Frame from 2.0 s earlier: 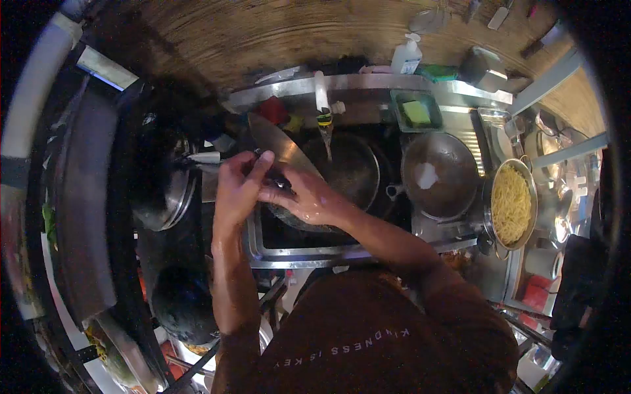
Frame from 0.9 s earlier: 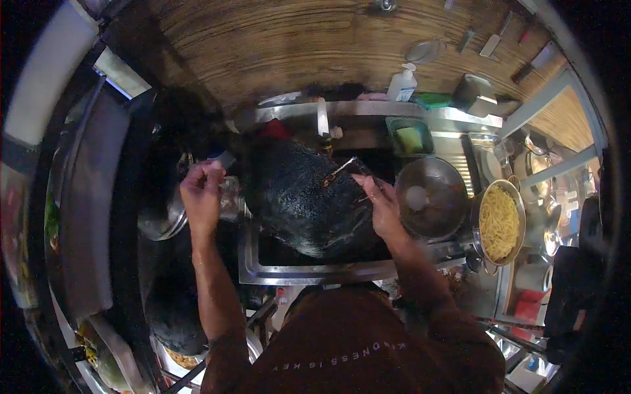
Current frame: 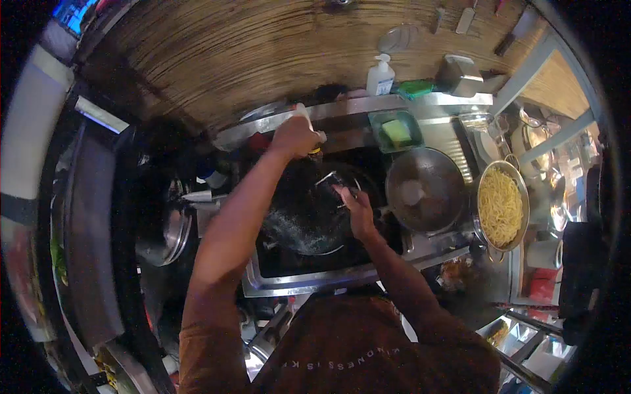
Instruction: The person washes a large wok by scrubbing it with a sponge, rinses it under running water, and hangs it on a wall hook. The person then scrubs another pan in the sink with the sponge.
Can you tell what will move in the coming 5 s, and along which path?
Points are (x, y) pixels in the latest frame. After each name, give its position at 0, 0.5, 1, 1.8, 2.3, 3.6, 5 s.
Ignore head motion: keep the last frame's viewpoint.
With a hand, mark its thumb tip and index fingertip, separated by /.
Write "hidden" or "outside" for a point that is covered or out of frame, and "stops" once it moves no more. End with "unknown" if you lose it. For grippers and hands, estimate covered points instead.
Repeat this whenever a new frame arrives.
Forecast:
large two-handled wok: (301, 202) (313, 194) (308, 196) (299, 212) (239, 205) (248, 213) (311, 208)
left hand: (319, 138)/(302, 119) (315, 136)/(300, 137) (301, 141)/(299, 149) (304, 140)/(298, 141) (247, 197)/(236, 210) (151, 207)/(159, 219) (222, 197)/(221, 199)
right hand: (346, 189)/(335, 188) (368, 162)/(351, 165) (364, 158)/(348, 162) (326, 198)/(321, 191) (242, 220)/(245, 209) (316, 175)/(318, 180) (395, 163)/(395, 170)

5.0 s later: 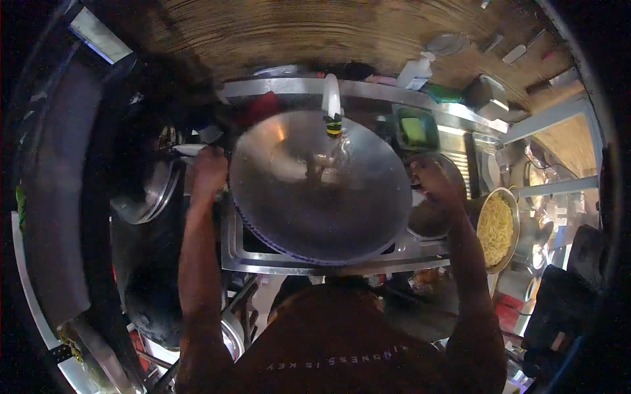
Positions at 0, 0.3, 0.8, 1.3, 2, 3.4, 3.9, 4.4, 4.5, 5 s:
large two-handled wok: (320, 187) (303, 174) (333, 187) (274, 180) (292, 164) (304, 189) (306, 229) (219, 248) (238, 230) (430, 140)
left hand: (221, 155)/(218, 158) (203, 166)/(200, 163) (246, 204)/(244, 202) (179, 163)/(184, 177) (243, 123)/(234, 152) (226, 141)/(232, 164) (210, 171)/(233, 175) (142, 231)/(164, 231) (146, 240)/(163, 243) (234, 235)/(296, 227)
right hand: (413, 162)/(411, 168) (400, 157)/(399, 160) (410, 120)/(419, 121) (352, 156)/(354, 162) (321, 129)/(312, 131) (271, 165)/(265, 170) (236, 195)/(231, 188) (354, 199)/(361, 184) (419, 198)/(417, 177) (531, 248)/(537, 212)

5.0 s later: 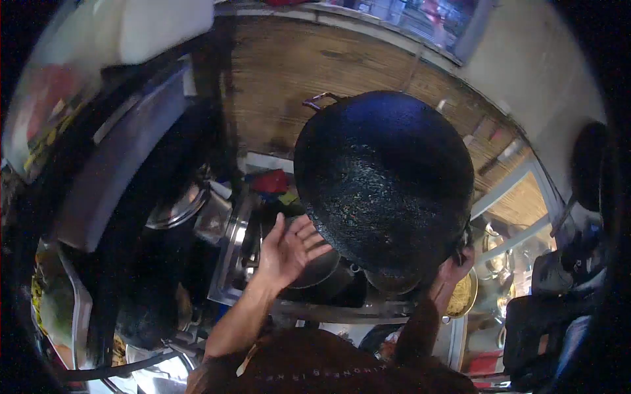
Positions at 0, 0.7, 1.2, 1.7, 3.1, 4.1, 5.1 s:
large two-handled wok: (383, 182) (477, 183) (538, 115) (563, 75) (533, 71) stops
left hand: (280, 215)/(314, 217) (476, 145)/(480, 155) (404, 185)/(407, 207) (322, 240)/(337, 254) (295, 265)/(314, 270) (329, 209)/(326, 209) (325, 224)/(323, 229)
right hand: (466, 250)/(463, 227) (478, 254)/(476, 242) (533, 181)/(533, 174) (569, 123)/(566, 114) (520, 116)/(520, 114) (517, 213)/(528, 206) (584, 180)/(586, 190)

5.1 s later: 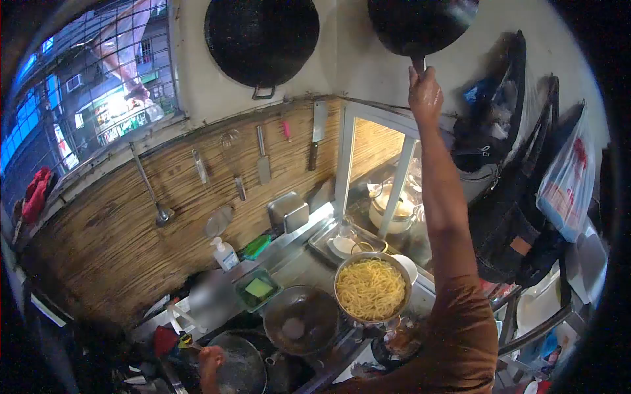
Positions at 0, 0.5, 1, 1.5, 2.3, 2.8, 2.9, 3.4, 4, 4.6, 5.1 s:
black long-handled wok: (422, 15) outside outside outside hidden hidden hidden (276, 40) hidden hidden hidden
left hand: (215, 351)/(218, 354) (212, 358)/(213, 358) (209, 368)/(210, 368) (216, 366)/(215, 366) (218, 381)/(221, 383) outside outside (197, 341)/(201, 342) (205, 367)/(203, 362) (213, 378)/(214, 379) (216, 371)/(212, 372)
right hand: (411, 70)/(423, 76) (365, 11)/(364, 31) outside/(332, 8) outside/(329, 7) (211, 122)/(218, 123) (167, 170)/(172, 162) (181, 164)/(186, 155) (272, 161)/(280, 145) (225, 346)/(220, 349) (190, 347)/(199, 357) (213, 347)/(211, 351)

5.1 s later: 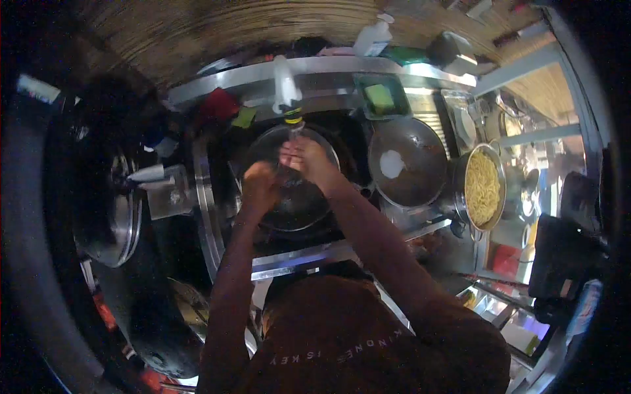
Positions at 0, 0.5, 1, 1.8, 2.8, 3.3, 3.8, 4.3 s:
small steel pan with tube handle: (407, 162) (407, 162) (407, 162) (379, 174) (278, 169) (278, 158) (278, 160) (269, 181)
dark grey pan: (288, 179) (281, 184) (304, 181) stops
left hand: (279, 178)/(272, 177) (252, 230)/(241, 229) (340, 208)/(334, 191) (349, 147)/(343, 148) (247, 200)/(244, 200) (244, 170)/(240, 176) (251, 135)/(239, 140) (198, 178)/(200, 174)
right hand: (296, 143)/(286, 147) (273, 132)/(268, 134) (378, 180)/(378, 169) (431, 186)/(429, 180) (260, 145)/(263, 157) (275, 133)/(278, 131) (290, 110)/(294, 99) (292, 101)/(290, 93)

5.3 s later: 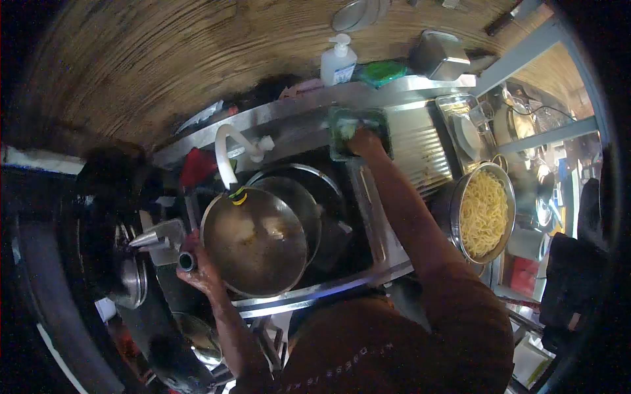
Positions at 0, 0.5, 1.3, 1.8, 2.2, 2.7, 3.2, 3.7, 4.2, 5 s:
small steel pan with tube handle: (253, 241) (248, 231) (225, 225) (236, 230) (221, 229) (219, 267) (226, 300) (208, 289) (237, 269) (234, 251)
green sponge: (348, 130) (311, 153) (250, 229) (265, 217) hidden hidden hidden (278, 250) (227, 205) hidden
left hand: (193, 244)/(194, 236) (205, 236)/(204, 233) (209, 228)/(209, 236) (212, 234)/(209, 236) (207, 239)/(202, 241) (203, 259)/(197, 254) (198, 285)/(184, 277) (206, 282)/(195, 280) (233, 273)/(231, 277) (218, 256)/(216, 259)
right hand: (340, 134)/(348, 127) (307, 162)/(324, 145) (247, 234)/(243, 224) (262, 232)/(261, 224) (249, 268)/(239, 252) (274, 251)/(265, 239) (289, 256)/(278, 237) (284, 246)/(277, 229) (231, 232)/(230, 220) (223, 238)/(220, 229)

